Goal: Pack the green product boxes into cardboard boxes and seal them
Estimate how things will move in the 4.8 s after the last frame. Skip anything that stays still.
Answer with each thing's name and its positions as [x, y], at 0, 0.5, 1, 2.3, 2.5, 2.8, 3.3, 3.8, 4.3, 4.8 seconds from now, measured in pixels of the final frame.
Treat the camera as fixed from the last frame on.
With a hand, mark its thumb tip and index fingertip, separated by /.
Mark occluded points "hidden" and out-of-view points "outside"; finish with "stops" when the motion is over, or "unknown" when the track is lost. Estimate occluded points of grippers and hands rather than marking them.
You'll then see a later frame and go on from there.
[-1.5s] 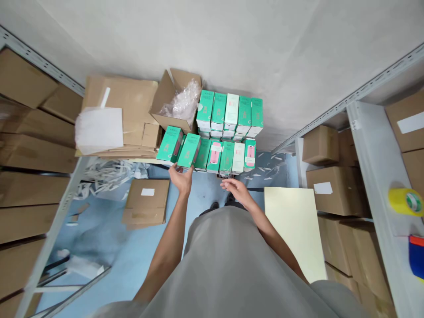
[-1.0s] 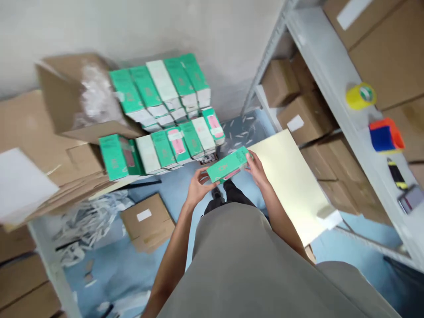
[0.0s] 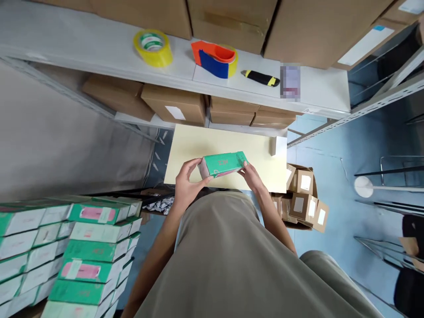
green product box with pink picture: [223, 164] [225, 155] [223, 148] [220, 145] [219, 147] [220, 150] [218, 146] [225, 145] [219, 148] [219, 145]
left hand: [213, 176]/[201, 161] [216, 143]/[208, 141] [209, 131]/[206, 121] [202, 133]/[200, 127] [206, 138]/[211, 136] [213, 142]/[211, 135] [217, 142]/[201, 128] [211, 143]/[215, 143] [214, 147]/[210, 138] [220, 150]/[206, 136]
right hand: [243, 162]/[235, 160] [231, 170]/[237, 152] [234, 161]/[224, 166] [228, 162]/[226, 151] [232, 161]/[227, 163] [232, 164]/[226, 162] [220, 167]/[229, 147] [237, 157]/[233, 161] [233, 161]/[231, 155] [222, 168]/[228, 150]

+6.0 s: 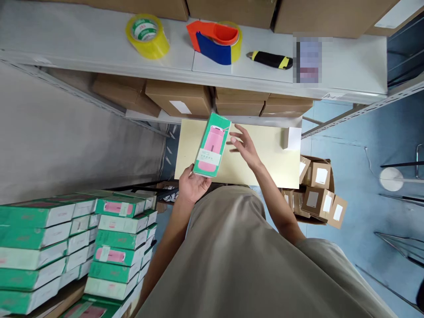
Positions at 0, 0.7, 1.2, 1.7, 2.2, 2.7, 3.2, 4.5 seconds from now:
green product box with pink picture: [212, 145] [181, 169] [177, 147] [192, 149] [185, 153] [185, 139] [184, 140] [189, 143]
left hand: [196, 162]/[207, 159] [188, 170]/[192, 173] [182, 154]/[188, 154] [170, 141]/[172, 144] [166, 150]/[170, 149] [182, 155]/[182, 149] [178, 153]/[180, 151] [91, 298]/[101, 286]
right hand: [229, 139]/[230, 127] [180, 185]/[175, 183] [171, 160]/[168, 152] [192, 141]/[195, 153] [196, 144]/[197, 148] [177, 127]/[184, 124] [182, 139]/[188, 130] [121, 270]/[131, 257]

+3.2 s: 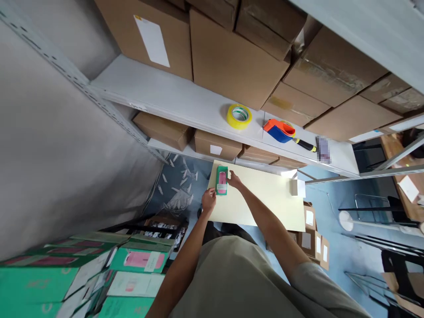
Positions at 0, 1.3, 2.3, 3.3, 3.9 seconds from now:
left hand: [216, 192]/[217, 190] outside outside unknown
right hand: [224, 180]/[227, 172] outside outside unknown

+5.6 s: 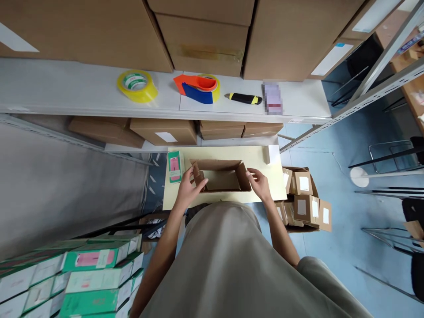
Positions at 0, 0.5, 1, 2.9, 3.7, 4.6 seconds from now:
brown cardboard box with white labels: [221, 176] [220, 177] [220, 180] [219, 187] [217, 186] [215, 185]
left hand: [205, 178]/[196, 166] [208, 189]/[204, 172] [217, 204]/[209, 179] [201, 184]/[203, 185] [201, 186]/[201, 185] [193, 149]/[193, 142]
right hand: [247, 172]/[245, 171] [237, 165]/[238, 165] [237, 176]/[234, 175] [238, 179]/[233, 181] [237, 182]/[232, 180] [210, 127]/[214, 112]

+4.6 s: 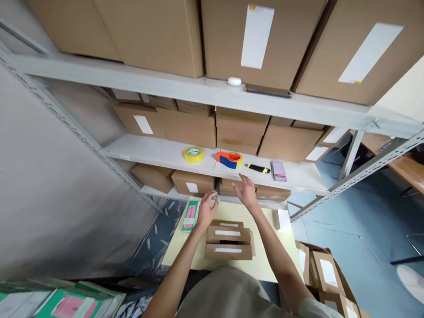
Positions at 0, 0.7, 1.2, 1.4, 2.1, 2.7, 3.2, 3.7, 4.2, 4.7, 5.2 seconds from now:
orange and blue tape dispenser: [229, 160] [223, 162] [233, 213] [231, 222] [226, 241] [239, 249] [244, 247] [239, 243] [239, 236] [238, 232] [237, 233]
left hand: [217, 198]/[218, 193] [219, 190]/[221, 185] [227, 231]/[227, 230] [227, 239]/[226, 238] [218, 226]/[216, 228] [206, 238]/[205, 242] [200, 243]/[198, 250] [199, 240]/[196, 246] [199, 239]/[197, 245] [201, 234]/[199, 240] [210, 236]/[206, 236]
right hand: [233, 183]/[238, 174] [225, 170]/[228, 163] [229, 224]/[229, 219] [228, 230]/[227, 231] [231, 257]/[230, 251] [240, 254]/[257, 257] [244, 251]/[261, 255] [239, 247]/[251, 249] [238, 240]/[251, 242] [238, 236]/[250, 239] [236, 237]/[249, 240]

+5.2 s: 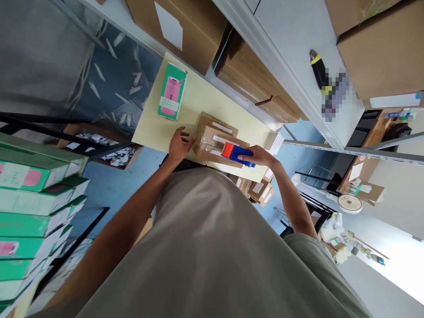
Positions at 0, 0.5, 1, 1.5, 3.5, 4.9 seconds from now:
brown cardboard box with white labels: [217, 141] [220, 141] [230, 146] [229, 146] [222, 147] [222, 154]
orange and blue tape dispenser: [238, 155] [237, 154] [266, 163] [271, 165] [250, 158] [250, 158]
left hand: [196, 136]/[189, 132] [205, 142]/[196, 143] [206, 139]/[197, 139] [201, 140]/[196, 137] [213, 145]/[205, 140] [205, 152]/[191, 128]
right hand: [236, 157]/[244, 160] [235, 158]/[243, 159] [268, 168]/[272, 170] [273, 170]/[275, 173] [243, 154]/[238, 147] [244, 161]/[238, 159]

